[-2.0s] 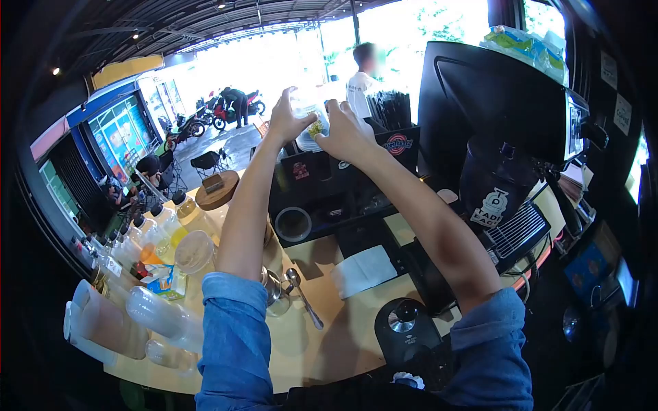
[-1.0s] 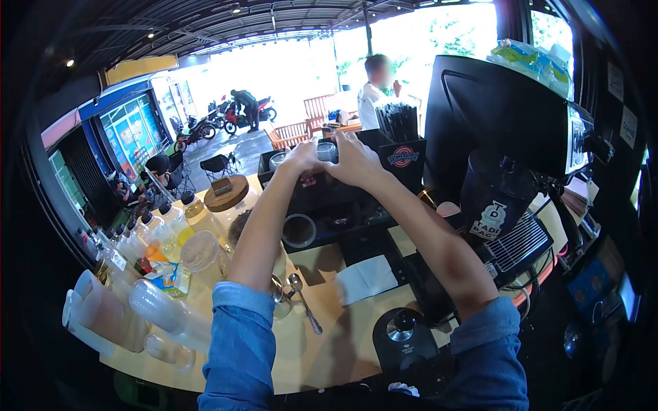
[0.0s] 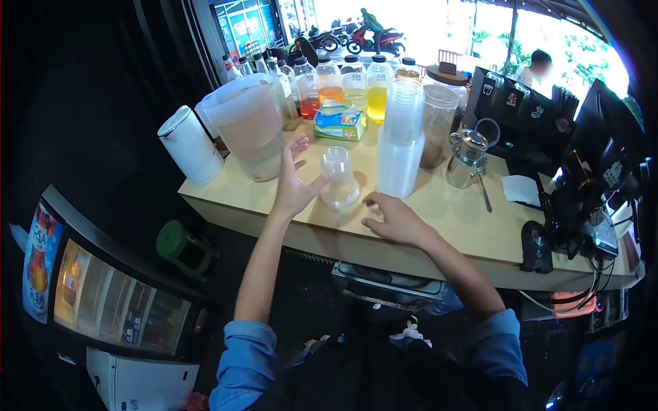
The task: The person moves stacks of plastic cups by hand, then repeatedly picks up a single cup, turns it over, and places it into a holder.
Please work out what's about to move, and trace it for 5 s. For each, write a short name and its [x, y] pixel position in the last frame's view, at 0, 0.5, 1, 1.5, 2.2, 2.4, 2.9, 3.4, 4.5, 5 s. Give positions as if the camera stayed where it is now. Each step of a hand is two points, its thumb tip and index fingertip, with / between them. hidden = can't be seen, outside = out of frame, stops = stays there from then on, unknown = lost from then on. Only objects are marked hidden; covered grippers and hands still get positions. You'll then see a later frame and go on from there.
short stack of clear plastic cups: [338, 179] [343, 188] [329, 202] [386, 167] [552, 67] [560, 78] [555, 93] [543, 104] [552, 105] [547, 102]
left hand: [332, 171]/[312, 144] [332, 200]/[331, 191] [316, 205]/[305, 173] [377, 186]/[344, 136] [558, 69]/[542, 36] [559, 79]/[547, 52] [549, 105]/[545, 84] [548, 106]/[540, 97] [552, 106]/[544, 89] [526, 132]/[517, 124]
right hand: [365, 221]/[368, 203] [342, 221]/[357, 184] [377, 186]/[360, 194] [422, 182]/[416, 167] [555, 97]/[561, 91] [565, 100]/[574, 88] [573, 108]/[577, 100] [558, 162]/[556, 151] [551, 164]/[551, 153] [516, 152]/[520, 149]

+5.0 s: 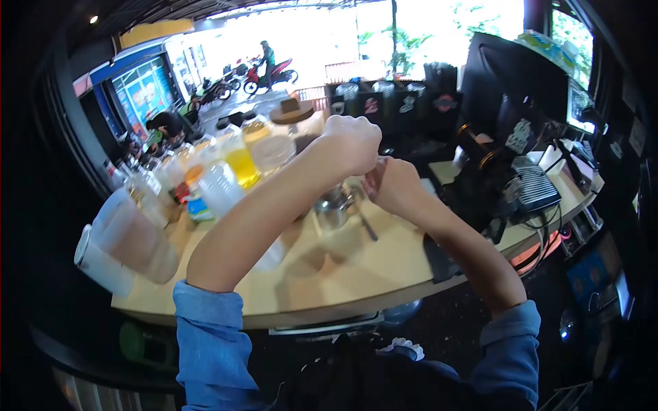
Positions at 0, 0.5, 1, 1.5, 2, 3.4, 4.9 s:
short stack of clear plastic cups: hidden hidden [228, 211] [186, 184] [161, 177] [182, 312] [307, 266]
tall stack of clear plastic cups: [226, 195] [226, 195] [245, 266] [234, 252] [221, 238] [220, 232] [220, 232]
left hand: [367, 154]/[355, 149] [215, 233]/[198, 220] [253, 255]/[225, 216] [216, 224]/[190, 193] [190, 208]/[173, 186] [171, 325]/[144, 304] [318, 288]/[310, 242]
right hand: [366, 181]/[371, 174] [257, 257]/[273, 210] [242, 271]/[254, 225] [231, 269]/[244, 224] [217, 265]/[233, 218] [186, 277]/[194, 271] [320, 264]/[317, 254]

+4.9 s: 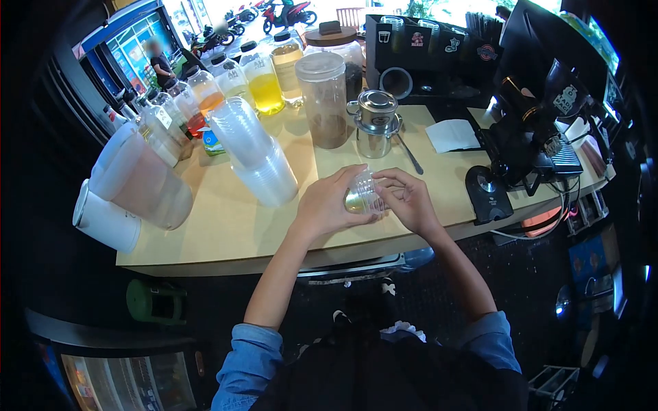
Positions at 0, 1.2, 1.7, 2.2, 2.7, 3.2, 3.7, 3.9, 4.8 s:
short stack of clear plastic cups: [362, 193] [368, 194] [367, 198] [363, 199] [372, 199] [362, 199] [348, 207] stops
left hand: [373, 219]/[365, 166] [375, 216]/[365, 174] [377, 219]/[366, 174] [374, 225]/[363, 172] [362, 222]/[354, 183] [366, 223]/[353, 181] [348, 231]/[340, 186] [349, 232]/[339, 191] [345, 232]/[332, 196]
right hand: [378, 191]/[373, 180] [387, 193]/[386, 184] [380, 194]/[378, 180] [376, 204]/[378, 189] [401, 197]/[393, 182] [379, 205]/[374, 186] [358, 211]/[358, 196] [364, 213]/[363, 199] [372, 221]/[366, 192]

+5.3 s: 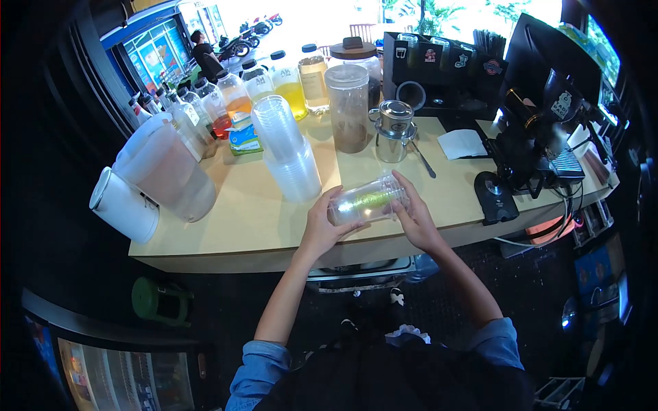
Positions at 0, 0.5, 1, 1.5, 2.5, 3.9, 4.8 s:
short stack of clear plastic cups: [368, 200] [369, 195] [382, 169] [421, 43] [468, 40] [465, 51] [465, 51]
tall stack of clear plastic cups: [287, 151] [287, 151] [287, 151] [287, 151] [287, 151] [287, 151] [288, 196]
left hand: [362, 226]/[341, 189] [371, 219]/[345, 183] [365, 171]/[346, 166] [434, 41]/[393, 19] [480, 37]/[463, 19] [425, 85]/[412, 85] [307, 190]/[264, 166]
right hand: [393, 204]/[394, 173] [394, 194]/[398, 164] [410, 174]/[423, 142] [452, 77]/[457, 55] [470, 101]/[466, 79] [418, 113]/[422, 108] [280, 194]/[286, 143]

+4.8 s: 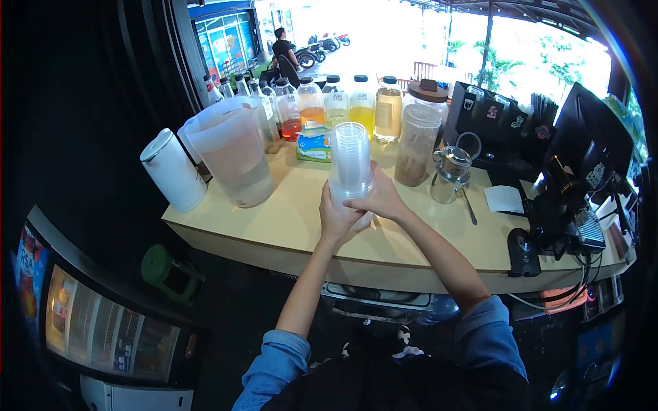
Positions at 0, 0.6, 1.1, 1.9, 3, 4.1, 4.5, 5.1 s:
short stack of clear plastic cups: [351, 160] [369, 106] [403, 194] [399, 228] [404, 217] [512, 79] [506, 87] [503, 101]
tall stack of clear plastic cups: [350, 209] [338, 173] stops
left hand: [369, 208]/[334, 176] [355, 197]/[317, 176] [382, 215]/[399, 182] [391, 250]/[380, 203] [402, 231]/[379, 201] [519, 79]/[508, 52] [512, 85]/[504, 62] [509, 108]/[500, 83]
right hand: [348, 204]/[361, 161] [355, 142]/[375, 109] [437, 188]/[404, 201] [422, 221]/[414, 224] [442, 220]/[435, 217] [522, 146]/[523, 133] [520, 157]/[521, 144] [518, 161]/[518, 149]

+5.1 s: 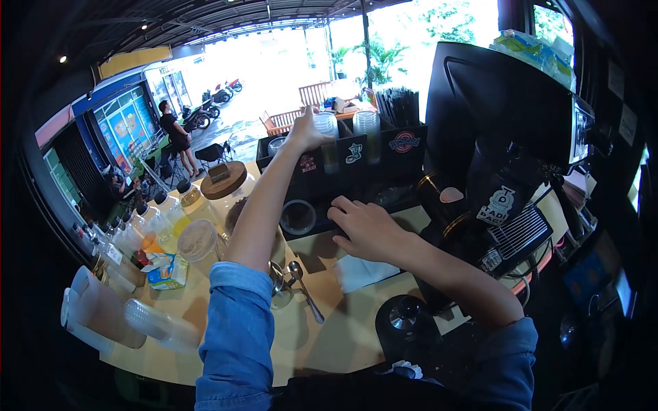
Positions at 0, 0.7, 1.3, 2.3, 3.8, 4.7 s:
short stack of clear plastic cups: hidden hidden hidden [144, 314] [217, 364] [220, 370]
tall stack of clear plastic cups: [162, 325] [162, 325] [162, 325] [168, 342] [155, 329] [155, 329]
left hand: [334, 140]/[314, 110] [301, 194]/[296, 185] [159, 346]/[131, 332] [178, 348]/[159, 327] [223, 384]/[203, 346] [229, 386]/[211, 355]
right hand: [340, 238]/[337, 217] [310, 233]/[312, 227] [178, 353]/[172, 320] [156, 350]/[152, 311] [226, 361]/[227, 360] [234, 371]/[231, 361]

